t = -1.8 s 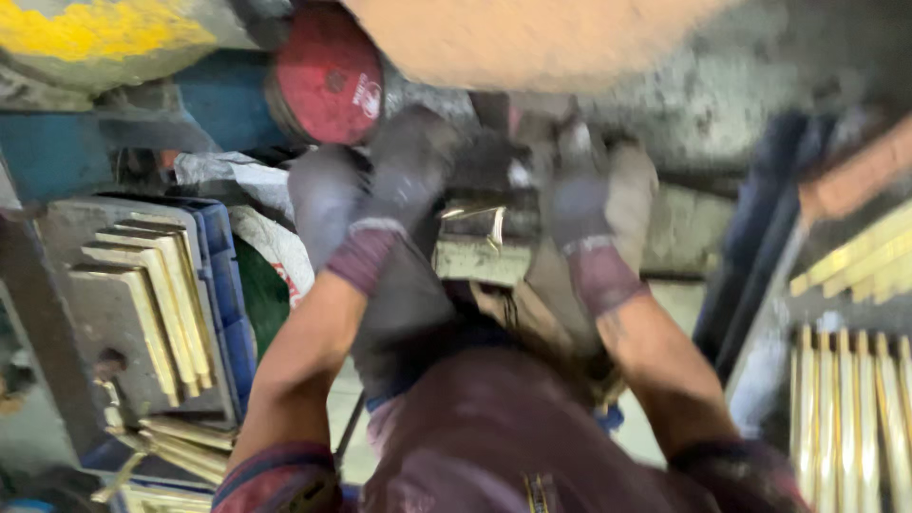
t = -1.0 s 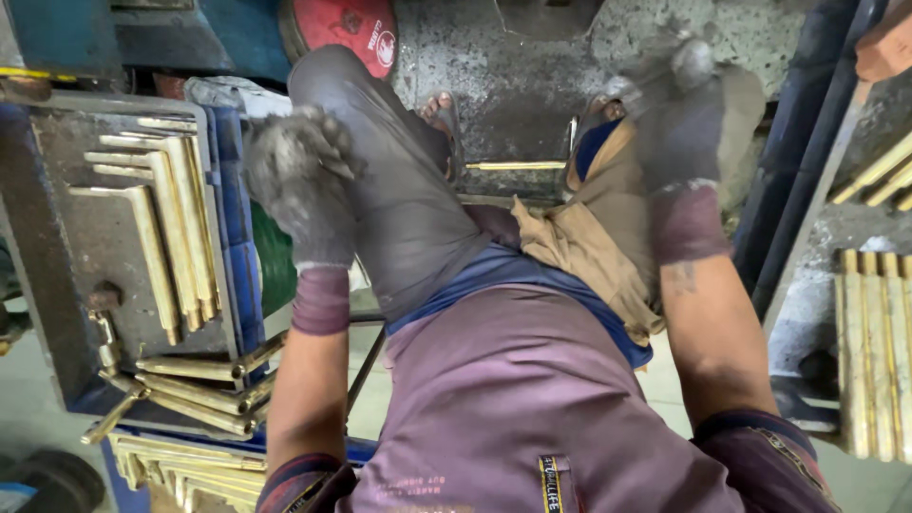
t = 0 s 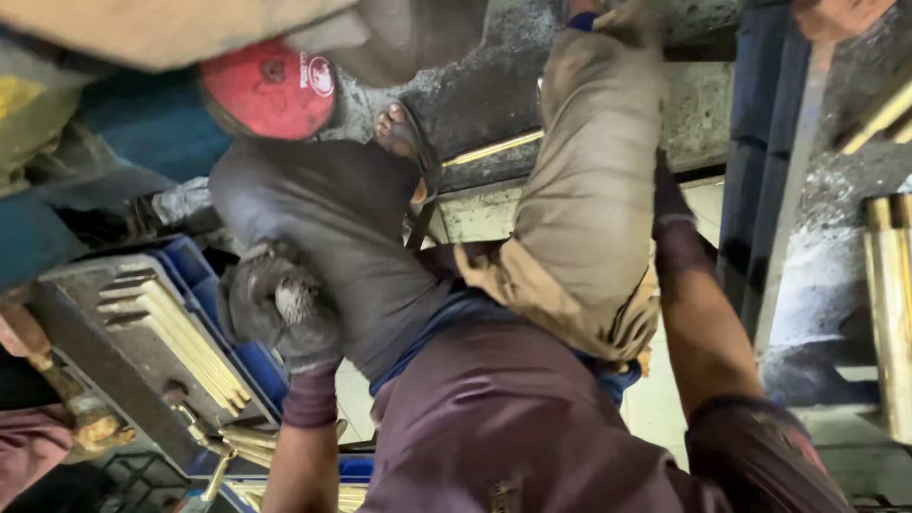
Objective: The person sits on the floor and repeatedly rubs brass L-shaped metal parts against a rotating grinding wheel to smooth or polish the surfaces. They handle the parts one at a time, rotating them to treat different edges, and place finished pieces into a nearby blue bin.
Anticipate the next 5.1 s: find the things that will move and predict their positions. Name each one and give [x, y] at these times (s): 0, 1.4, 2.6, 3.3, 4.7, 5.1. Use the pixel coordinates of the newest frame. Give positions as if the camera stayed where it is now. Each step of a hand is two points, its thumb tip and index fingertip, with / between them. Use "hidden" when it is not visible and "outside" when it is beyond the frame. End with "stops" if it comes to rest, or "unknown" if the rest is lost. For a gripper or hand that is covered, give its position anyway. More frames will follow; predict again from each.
L-shaped brass part: [494, 147] [494, 147] hidden [573, 344] [272, 304] [305, 140]
left hand: [313, 286]/[299, 266] [639, 35]/outside [310, 351]/[267, 333] [446, 278]/[437, 261] [381, 322]/[368, 287] [351, 146]/[316, 110]
right hand: [628, 152]/[631, 127] [561, 44]/[567, 28] [656, 301]/[662, 287] [774, 467]/[772, 379] [501, 294]/[481, 267] [483, 124]/[450, 147]

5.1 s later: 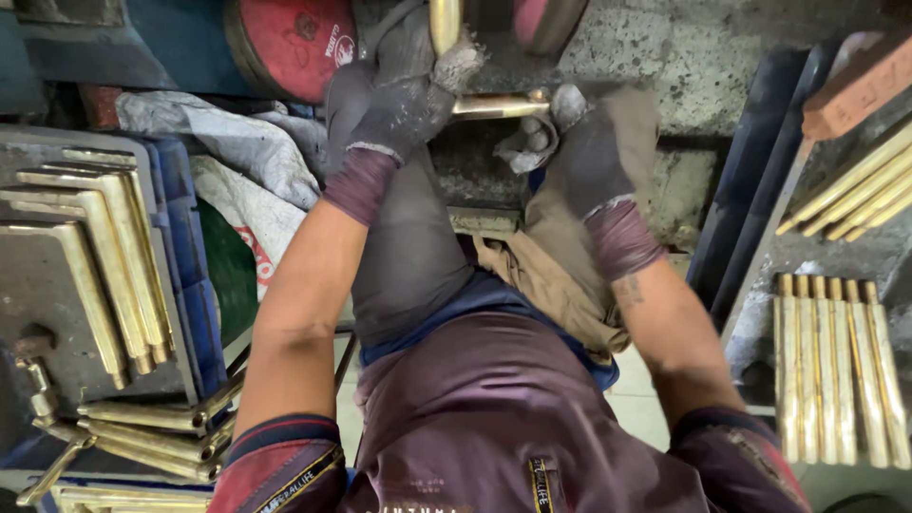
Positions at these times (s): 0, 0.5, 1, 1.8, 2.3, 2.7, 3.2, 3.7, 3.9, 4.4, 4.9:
L-shaped brass part: [447, 36] outside outside [519, 281] [711, 442] outside [779, 326] [740, 82] [729, 40] [705, 34] [658, 16]
left hand: [462, 65]/[447, 25] [478, 46]/[460, 1] [469, 33]/outside [482, 281]/[472, 246] [698, 373]/[723, 333] [594, 275]/[602, 240] [534, 226]/[552, 187] [520, 116]/[517, 91] [520, 108]/[516, 85] [527, 114]/[530, 96] [537, 99]/[533, 79]
right hand: [578, 86]/[540, 98] [567, 77]/[537, 88] [514, 84]/[507, 85] [557, 174]/[513, 174] [621, 317]/[604, 282] [685, 353]/[702, 316] [622, 239]/[624, 210] [608, 115]/[607, 103] [601, 112]/[598, 103] [614, 134]/[606, 121] [612, 135]/[604, 98]

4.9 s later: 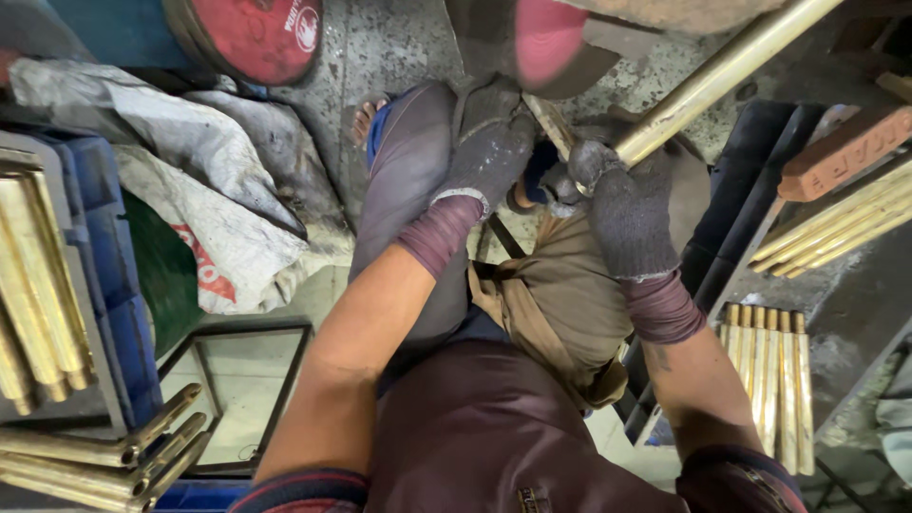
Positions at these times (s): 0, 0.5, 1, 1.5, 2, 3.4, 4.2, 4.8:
L-shaped brass part: [691, 97] [692, 108] [675, 93] [714, 461] [717, 457] [673, 132] [674, 109] [639, 96]
orange polishing compound bar: [848, 154] [848, 154] [848, 154] [848, 154] hidden [636, 265] [630, 218] [893, 212]
left hand: [524, 119]/[522, 96] [539, 152]/[540, 142] [528, 123]/[530, 128] [531, 257]/[554, 235] [578, 330]/[612, 321] [519, 132]/[515, 133] [493, 146]/[503, 118] [482, 125]/[479, 122]
right hand: [601, 174]/[597, 134] [623, 144]/[616, 134] [622, 131]/[600, 136] [602, 386]/[598, 364] [610, 383]/[625, 354] [639, 270]/[633, 227] [628, 207]/[662, 176] outside/[898, 168]

